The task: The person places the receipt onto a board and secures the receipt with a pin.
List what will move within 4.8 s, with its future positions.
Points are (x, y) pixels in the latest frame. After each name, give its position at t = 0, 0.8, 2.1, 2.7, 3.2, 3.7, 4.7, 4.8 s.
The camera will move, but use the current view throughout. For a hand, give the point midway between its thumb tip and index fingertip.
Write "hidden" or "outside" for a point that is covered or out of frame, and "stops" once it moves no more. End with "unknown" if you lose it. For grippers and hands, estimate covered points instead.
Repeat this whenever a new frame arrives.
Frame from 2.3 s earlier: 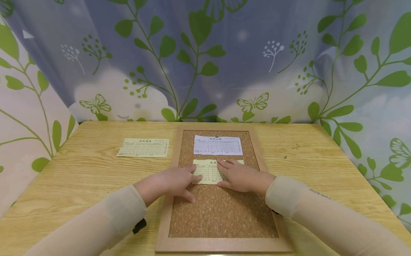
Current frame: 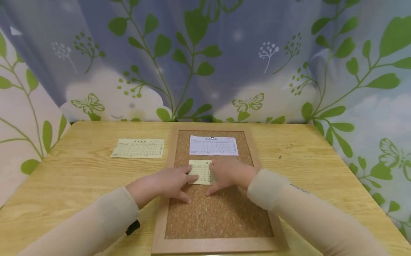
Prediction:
left hand: (196, 186) (196, 185) (186, 179) (177, 175) (165, 172) (156, 168) (146, 160) (144, 160)
right hand: (209, 178) (210, 179) (194, 173) (185, 173) (179, 172) (174, 173) (166, 173) (165, 174)

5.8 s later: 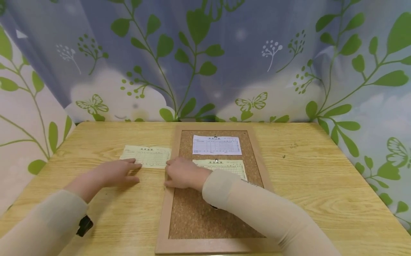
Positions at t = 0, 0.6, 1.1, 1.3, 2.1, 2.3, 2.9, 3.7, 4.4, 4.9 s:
yellow paper receipt: (146, 156) (146, 162) (146, 161) (145, 161) (141, 160) (136, 160) (133, 158) (150, 166) (168, 167) (174, 169)
left hand: (145, 170) (138, 166) (133, 160) (131, 159) (125, 148) (120, 149) (114, 151) (131, 155) (145, 169) (150, 169)

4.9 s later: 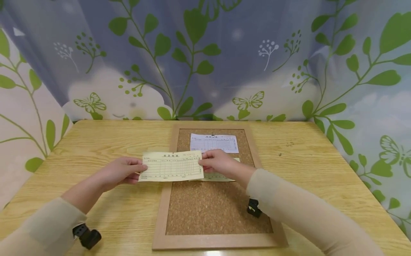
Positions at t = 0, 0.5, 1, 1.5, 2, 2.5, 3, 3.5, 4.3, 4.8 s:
yellow paper receipt: (171, 166) (183, 168) (192, 170) (199, 173) (206, 177) (211, 187) (215, 197) (217, 198) stops
left hand: (148, 167) (157, 169) (167, 172) (175, 174) (181, 178) (185, 187) (188, 192) (194, 196) (199, 213) (199, 210)
right hand: (199, 161) (209, 163) (218, 165) (226, 167) (232, 172) (237, 180) (238, 182) (240, 183) (239, 188) (240, 187)

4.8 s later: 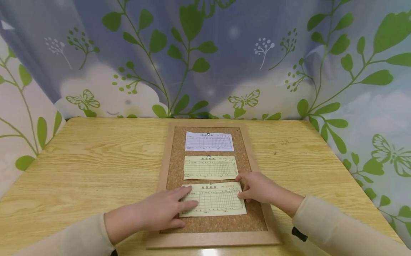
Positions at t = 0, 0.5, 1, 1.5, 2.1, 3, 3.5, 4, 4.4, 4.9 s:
silver thumbtack: (275, 152) (275, 152) (275, 152) (275, 152) (275, 152) (273, 151) (274, 154) (277, 160) (275, 161) (266, 164)
right hand: (235, 185) (240, 186) (257, 172) (266, 167) (277, 160) (271, 150) (271, 154) (273, 159) (272, 158) (263, 162)

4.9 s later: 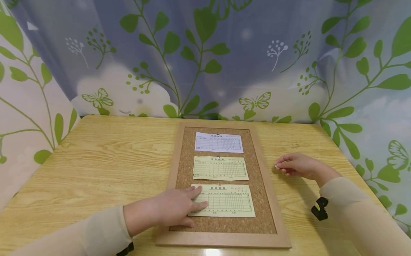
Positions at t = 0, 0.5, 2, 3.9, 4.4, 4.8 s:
silver thumbtack: (276, 166) (265, 169) (234, 180) (220, 185) stops
right hand: (273, 164) (262, 168) (233, 178) (221, 182) stops

